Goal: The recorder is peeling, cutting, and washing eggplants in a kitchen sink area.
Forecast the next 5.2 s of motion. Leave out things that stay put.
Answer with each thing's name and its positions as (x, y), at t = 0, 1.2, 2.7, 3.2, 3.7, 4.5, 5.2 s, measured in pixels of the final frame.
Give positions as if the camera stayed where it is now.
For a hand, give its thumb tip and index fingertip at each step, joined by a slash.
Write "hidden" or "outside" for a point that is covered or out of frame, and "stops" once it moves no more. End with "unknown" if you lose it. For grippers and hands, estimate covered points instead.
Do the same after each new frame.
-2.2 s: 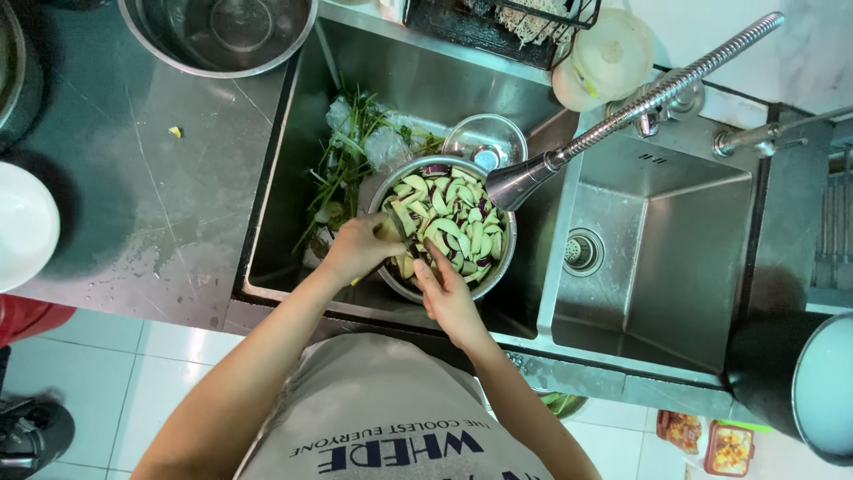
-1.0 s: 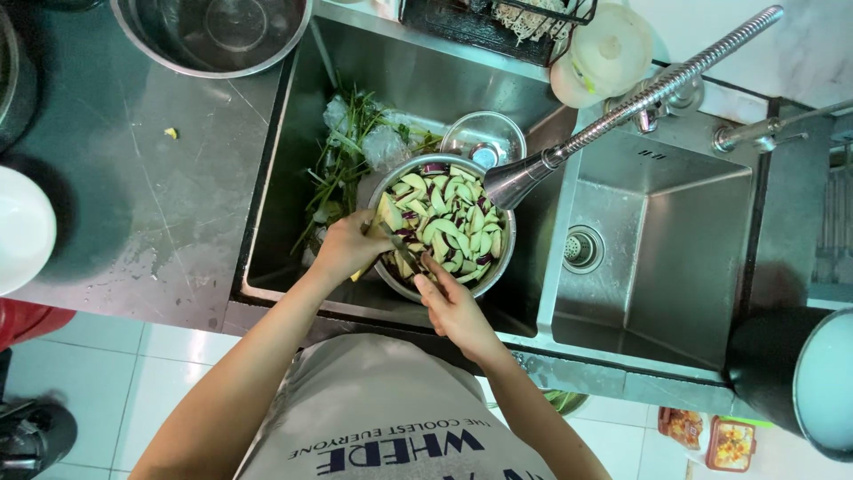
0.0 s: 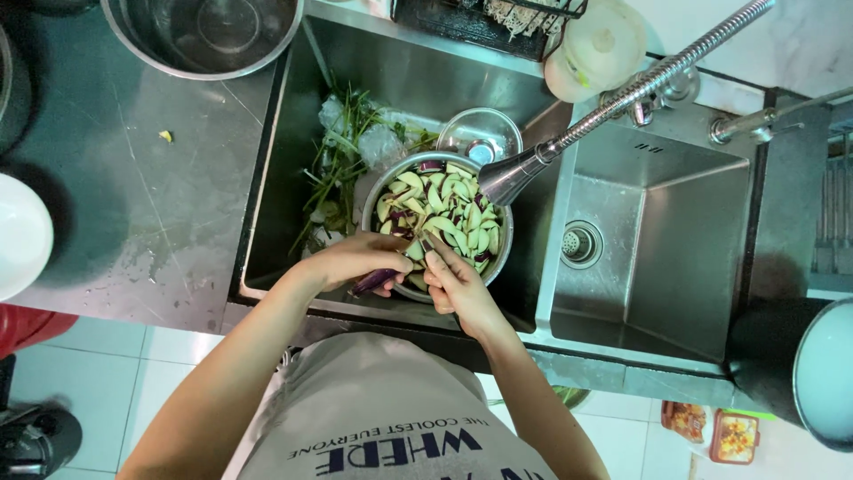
small kitchen knife: (435, 257) (413, 253) (418, 252) (446, 250) (407, 245) (448, 258) (409, 254)
purple eggplant piece: (385, 275) (377, 242) (381, 244) (395, 251) (387, 242) (402, 261) (371, 217)
left hand: (406, 262)/(414, 260) (394, 242)/(388, 225) (396, 242)/(390, 222) (412, 259)/(404, 237) (399, 254)/(390, 239) (412, 268)/(408, 246) (382, 239)/(373, 218)
right hand: (433, 255)/(424, 234) (424, 273)/(423, 250) (428, 270)/(426, 250) (441, 243)/(439, 229) (415, 262)/(423, 239) (441, 242)/(434, 243) (417, 270)/(418, 249)

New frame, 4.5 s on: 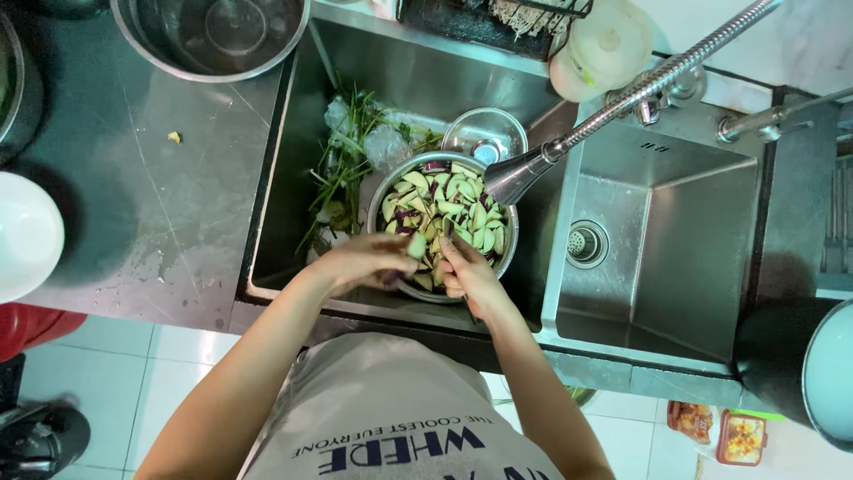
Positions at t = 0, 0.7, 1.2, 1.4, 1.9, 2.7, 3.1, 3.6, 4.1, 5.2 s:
small kitchen knife: (450, 256) (412, 252) (444, 253) (439, 255) (425, 254) (446, 262) (416, 256) (418, 250) (428, 247) (415, 255)
purple eggplant piece: (404, 260) (373, 216) (417, 277) (397, 236) (401, 243) (416, 264) (384, 231) (382, 227) (410, 254) (379, 222)
left hand: (414, 267)/(410, 245) (384, 237)/(374, 217) (426, 282)/(433, 265) (412, 249)/(404, 234) (409, 256)/(402, 235) (412, 270)/(419, 261) (398, 242)/(389, 221) (400, 239)/(390, 225) (414, 264)/(416, 249) (393, 240)/(387, 227)
right hand: (443, 240)/(436, 241) (420, 269)/(420, 248) (443, 244)/(432, 242) (439, 252)/(435, 263) (431, 258)/(421, 245) (442, 248)/(429, 251) (424, 278)/(426, 251) (425, 265)/(421, 249) (441, 248)/(432, 256) (426, 271)/(417, 251)

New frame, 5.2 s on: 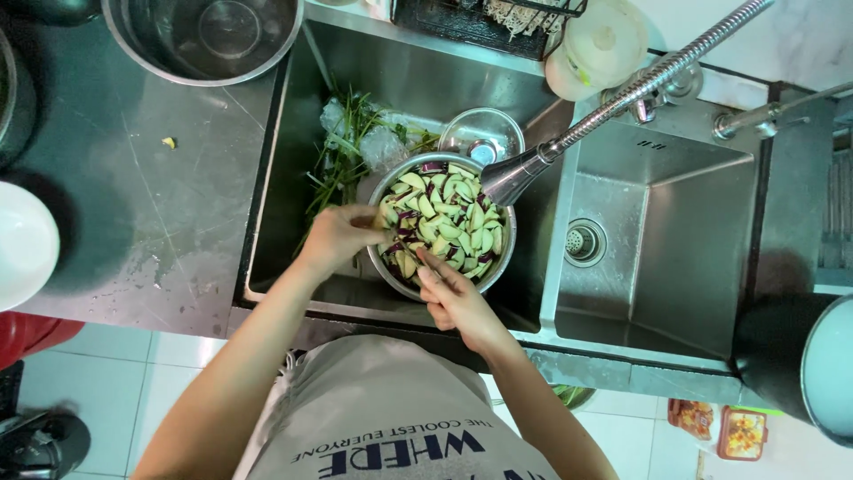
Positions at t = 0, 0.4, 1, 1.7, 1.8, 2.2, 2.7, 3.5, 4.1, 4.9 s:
small kitchen knife: (413, 256) (423, 261) (421, 266) (454, 240) (469, 237) (427, 222) (456, 219) (407, 242) (427, 248) (417, 251)
purple eggplant piece: (377, 223) (407, 253) (405, 274) (402, 265) (375, 243) (360, 238) (365, 225) (385, 233) (409, 244) (392, 260)
left hand: (391, 240)/(385, 228) (406, 272)/(403, 261) (412, 272)/(408, 280) (413, 287)/(398, 284) (392, 264)/(380, 251) (379, 251)/(363, 237) (362, 225)/(368, 205) (380, 228)/(381, 222) (406, 239)/(410, 236) (391, 254)/(388, 255)
right hand: (424, 271)/(416, 251) (428, 268)/(413, 250) (433, 280)/(418, 254) (459, 238)/(454, 253) (454, 240)/(463, 232) (422, 232)/(433, 223) (457, 235)/(451, 228) (418, 262)/(417, 231) (429, 265)/(423, 234) (433, 241)/(428, 261)

